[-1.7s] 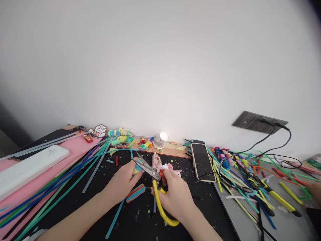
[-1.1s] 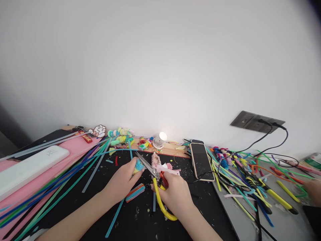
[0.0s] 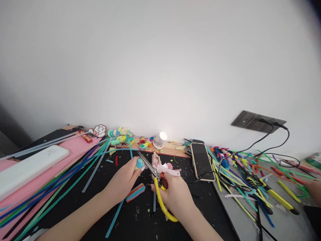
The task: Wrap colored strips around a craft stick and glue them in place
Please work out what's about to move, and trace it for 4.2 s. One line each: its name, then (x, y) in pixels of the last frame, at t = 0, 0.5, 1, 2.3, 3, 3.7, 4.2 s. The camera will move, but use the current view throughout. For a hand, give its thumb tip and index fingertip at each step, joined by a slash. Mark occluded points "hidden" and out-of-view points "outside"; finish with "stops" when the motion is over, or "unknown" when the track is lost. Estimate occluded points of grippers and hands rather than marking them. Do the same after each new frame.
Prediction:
scissors with yellow and red handles: (156, 176) (157, 174) (156, 176) (156, 176) (154, 168) (135, 157) (131, 159)
craft stick wrapped in colored strips: (139, 165) (139, 163) (139, 165) (139, 164) (142, 176) (116, 153) (122, 153)
left hand: (142, 165)/(142, 168) (140, 164)/(140, 167) (140, 165)/(142, 167) (141, 165)/(143, 167) (152, 179)/(146, 181) (129, 149)/(123, 158) (128, 154)/(124, 156)
right hand: (154, 185)/(162, 186) (155, 185)/(162, 179) (155, 186)/(163, 187) (155, 186)/(162, 187) (156, 179)/(161, 172) (180, 164)/(177, 159) (171, 179)/(167, 169)

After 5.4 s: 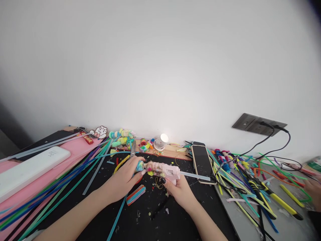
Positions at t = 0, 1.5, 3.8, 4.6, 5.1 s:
left hand: (143, 169)/(146, 162) (141, 167)/(144, 166) (140, 168)/(145, 168) stops

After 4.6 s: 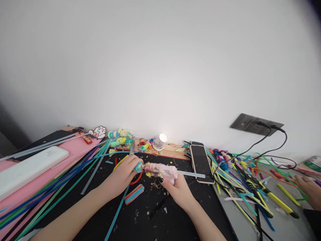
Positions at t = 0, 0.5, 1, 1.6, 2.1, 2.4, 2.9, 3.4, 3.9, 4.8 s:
craft stick wrapped in colored strips: (138, 167) (139, 167) (138, 167) (139, 169) (139, 168) (139, 168) (135, 161) (132, 160) (140, 168) (144, 173)
pink hot glue gun: (164, 171) (162, 171) (164, 170) (162, 171) (162, 171) (163, 172) (166, 167) (156, 176) (154, 168) (154, 168)
left hand: (138, 167)/(143, 168) (137, 167)/(144, 168) (135, 167)/(142, 167) (136, 167)/(143, 168) (138, 167)/(145, 167) (141, 170)/(144, 166) (140, 163)/(141, 159) (137, 161)/(139, 156) (138, 169)/(146, 162) (142, 176)/(150, 167)
right hand: (160, 179)/(155, 171) (161, 179)/(156, 174) (162, 177)/(157, 170) (161, 179)/(156, 173) (161, 177)/(156, 172) (161, 178)/(156, 167) (166, 172)/(163, 170) (173, 170)/(168, 163) (170, 169)/(170, 170) (168, 167)/(168, 165)

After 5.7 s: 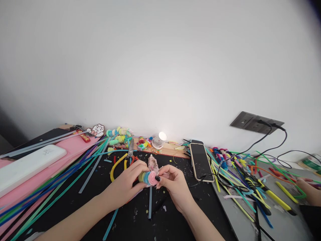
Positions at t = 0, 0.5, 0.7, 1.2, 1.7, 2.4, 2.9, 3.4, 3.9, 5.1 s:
coiled pink strip: (152, 178) (152, 176) (153, 177) (153, 176) (153, 175) (153, 174) (150, 167) (149, 168) (149, 170) (153, 176)
left hand: (145, 180)/(150, 177) (146, 180)/(149, 178) (149, 181)/(151, 179) (151, 183)/(150, 184) (151, 183)/(149, 183) (150, 181)/(152, 178) (145, 171)/(149, 164) (148, 174)/(150, 168) (149, 175)/(150, 171) (148, 182)/(150, 171)
right hand: (156, 178)/(159, 177) (157, 179)/(153, 173) (157, 179)/(151, 173) (157, 179)/(151, 174) (156, 180)/(151, 174) (156, 179)/(152, 173) (158, 175)/(158, 178) (160, 172)/(159, 180) (160, 171)/(161, 179) (152, 180)/(151, 174)

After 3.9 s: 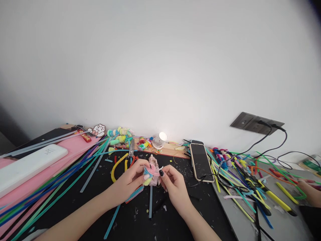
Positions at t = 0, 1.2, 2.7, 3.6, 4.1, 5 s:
coiled pink strip: (149, 170) (153, 176) (155, 174) (156, 174) (155, 173) (151, 170)
left hand: (149, 174)/(151, 171) (148, 181)/(150, 170) (148, 178)/(147, 180) (145, 177)/(143, 186) (146, 177)/(143, 182) (144, 176)/(152, 167)
right hand: (160, 171)/(162, 179) (153, 180)/(151, 174) (155, 175)/(154, 176) (156, 173)/(155, 176) (156, 174)/(152, 174) (155, 183)/(148, 168)

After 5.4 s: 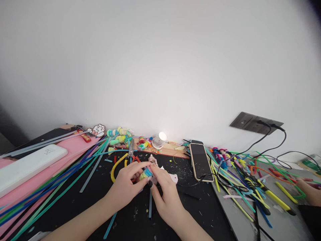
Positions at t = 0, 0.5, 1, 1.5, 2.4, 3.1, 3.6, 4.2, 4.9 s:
craft stick wrapped in colored strips: (146, 174) (148, 176) (151, 179) (151, 180) (150, 181) (140, 164) (140, 161) (141, 162) (142, 164)
pink hot glue gun: (154, 165) (154, 165) (154, 165) (154, 165) (154, 165) (156, 173) (159, 170) (163, 173) (164, 170)
coiled pink strip: (150, 169) (153, 171) (154, 174) (153, 172) (152, 174) (140, 156) (140, 155) (141, 157) (142, 157)
left hand: (146, 176)/(152, 165) (150, 178)/(156, 164) (153, 180)/(156, 175) (153, 177)/(156, 172) (152, 178)/(156, 172) (137, 154)/(142, 153) (143, 161)/(142, 152) (144, 162)/(140, 155) (144, 164)/(139, 159)
right hand: (155, 185)/(148, 166) (158, 175)/(154, 164) (157, 176)/(151, 170) (158, 177)/(151, 168) (156, 180)/(152, 170) (165, 178)/(162, 163) (165, 177)/(161, 166) (159, 178)/(159, 180) (160, 175)/(156, 173)

